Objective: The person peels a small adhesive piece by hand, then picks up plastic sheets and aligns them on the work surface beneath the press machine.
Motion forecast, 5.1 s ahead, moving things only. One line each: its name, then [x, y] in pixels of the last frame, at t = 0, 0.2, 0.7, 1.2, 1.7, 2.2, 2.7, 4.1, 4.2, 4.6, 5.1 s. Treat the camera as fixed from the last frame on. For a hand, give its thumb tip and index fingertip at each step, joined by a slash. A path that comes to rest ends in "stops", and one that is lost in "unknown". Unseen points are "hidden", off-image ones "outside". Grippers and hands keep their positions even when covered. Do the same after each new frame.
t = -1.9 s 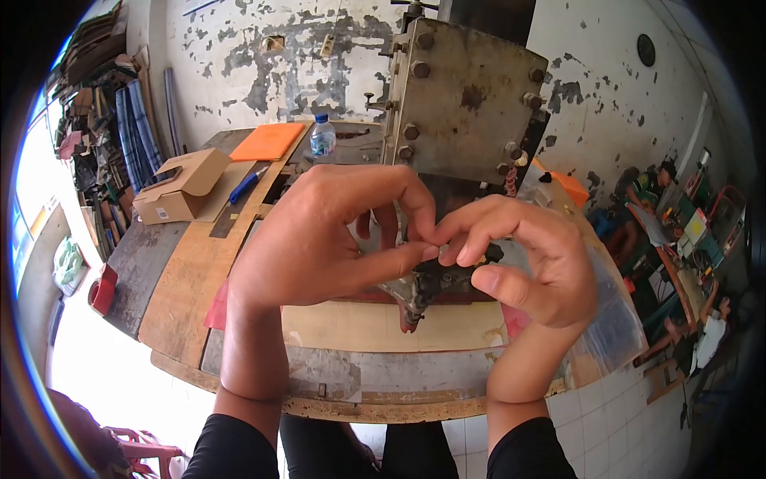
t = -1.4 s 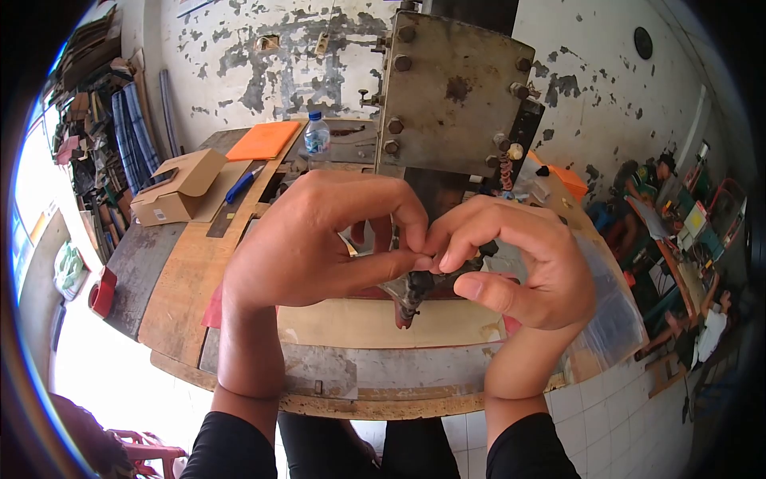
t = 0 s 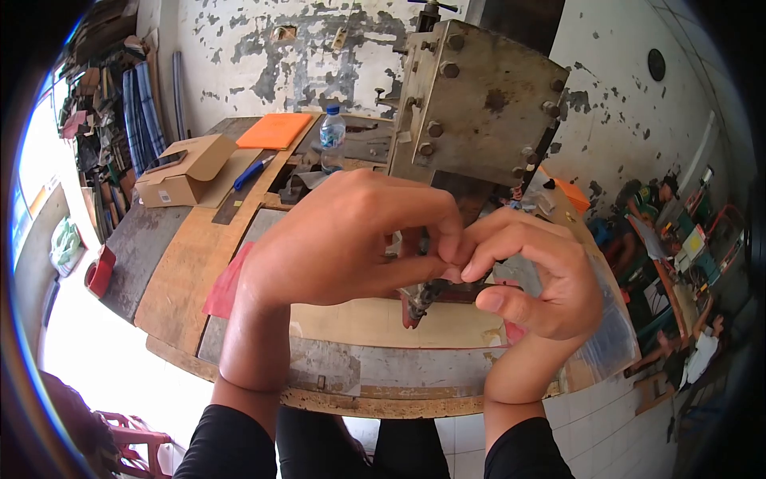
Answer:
small adhesive piece: [456, 267] [457, 265] [457, 262] [460, 258] [454, 266] [456, 277] [469, 269] [470, 265] [470, 265] [476, 265] [480, 257]
left hand: [440, 265]/[440, 255] [439, 264]/[437, 252] [438, 265]/[434, 251] [438, 260]/[430, 246] [438, 264]/[435, 254] [435, 277]/[434, 263] [455, 276]/[445, 257] [450, 269]/[448, 257] [449, 270]/[445, 257] [457, 269]/[449, 260] [467, 265]/[455, 245]
right hand: [480, 299]/[477, 273] [483, 299]/[479, 275] [483, 301]/[481, 275] [480, 304]/[478, 275] [479, 305]/[475, 278] [483, 330]/[476, 291] [487, 265]/[500, 248] [483, 262]/[540, 268] [481, 263]/[537, 269] [490, 257]/[542, 266] [493, 248]/[544, 258]

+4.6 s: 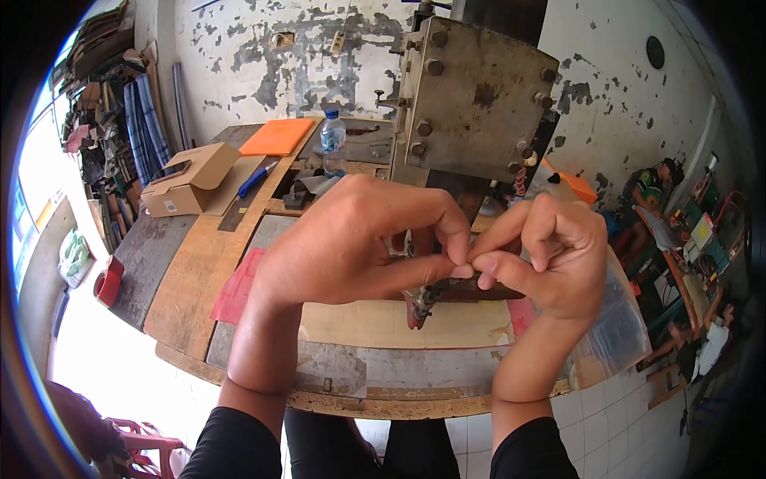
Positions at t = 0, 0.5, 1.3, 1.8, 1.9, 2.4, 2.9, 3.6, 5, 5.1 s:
small adhesive piece: [470, 265] [474, 256] [473, 247] [480, 245] [480, 245] [484, 245] [482, 248] [480, 244] [471, 243] [471, 242]
left hand: [451, 269]/[442, 260] [461, 265]/[447, 244] [457, 260]/[444, 240] [463, 251]/[455, 223] [461, 252]/[453, 226] [460, 252]/[465, 230] [461, 257]/[459, 236] [464, 250]/[458, 228] [455, 248]/[448, 233] [458, 248]/[449, 232]
right hand: [484, 256]/[539, 263] [486, 246]/[541, 255] [483, 234]/[536, 245] [487, 223]/[532, 219] [489, 226]/[530, 218] [489, 225]/[528, 215] [488, 230]/[527, 221] [486, 226]/[532, 222] [481, 237]/[530, 234] [482, 233]/[530, 232]

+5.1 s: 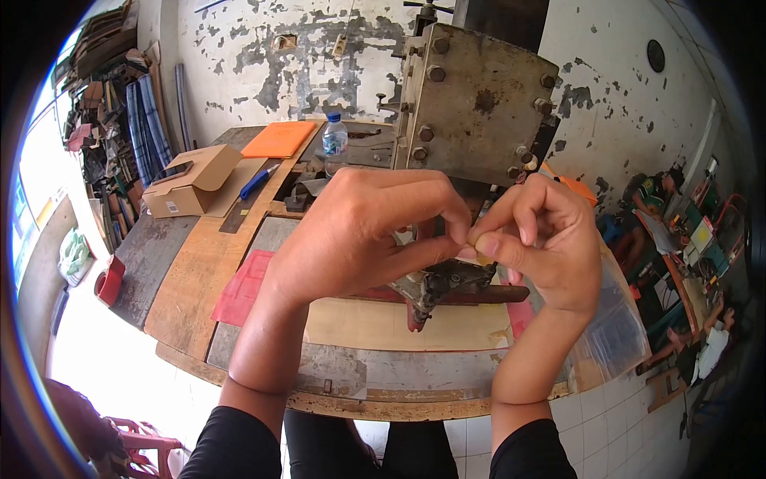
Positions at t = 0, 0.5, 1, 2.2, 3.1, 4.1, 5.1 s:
small adhesive piece: [472, 245] [471, 246] [473, 248] [473, 246] [462, 226] [465, 227] [474, 231]
left hand: [459, 251]/[450, 236] [459, 250]/[448, 234] [462, 254]/[446, 235] [461, 253]/[454, 232] [435, 224]/[445, 218] [443, 230]/[446, 226] [454, 233]/[452, 223]

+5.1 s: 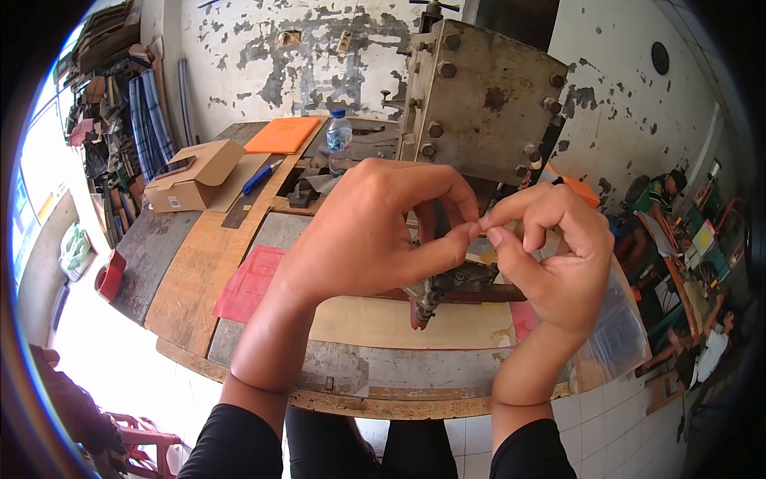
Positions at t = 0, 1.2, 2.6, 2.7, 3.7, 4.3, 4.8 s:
left hand: [463, 231]/[461, 220] [469, 240]/[461, 228] [447, 231]/[457, 224] [449, 234]/[453, 228] [457, 217]/[461, 211] [469, 224]/[465, 214] [473, 225]/[465, 215]
right hand: [495, 229]/[531, 246] [495, 235]/[536, 251] [490, 232]/[525, 244] [485, 236]/[519, 245] [500, 217]/[545, 240] [500, 223]/[543, 248] [500, 223]/[544, 250]

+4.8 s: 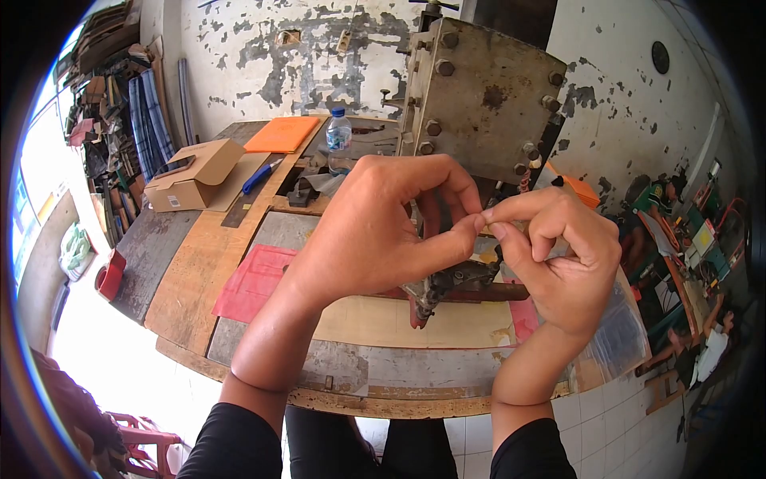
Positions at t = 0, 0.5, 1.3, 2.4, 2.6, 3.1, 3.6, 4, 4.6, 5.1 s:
left hand: [472, 224]/[464, 214] [477, 227]/[465, 208] [475, 221]/[456, 215] [318, 130]/[301, 121] [233, 157]/[208, 154] [169, 408]/[151, 387] outside outside [259, 421]/[272, 365] [286, 397]/[314, 312]
right hand: [499, 222]/[543, 249] [501, 216]/[541, 244] [501, 215]/[542, 243] [318, 406]/[323, 386] outside/[300, 478] outside outside outside [438, 427]/[441, 415] unknown

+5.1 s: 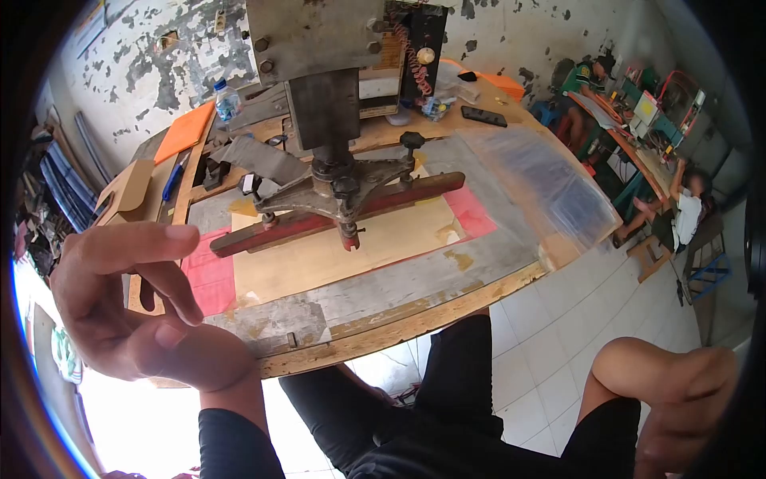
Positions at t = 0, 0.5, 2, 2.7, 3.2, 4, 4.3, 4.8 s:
clear plastic sheet: hidden hidden [551, 197] [557, 198] [562, 204] [615, 182] [527, 313] [444, 355]
left hand: [173, 344]/[167, 243] [163, 314]/[164, 208] [183, 302]/[175, 188] [185, 313]/[174, 193] [178, 330]/[166, 207] [391, 455]/[423, 400] [465, 404]/[466, 358] [402, 405]/[407, 372]

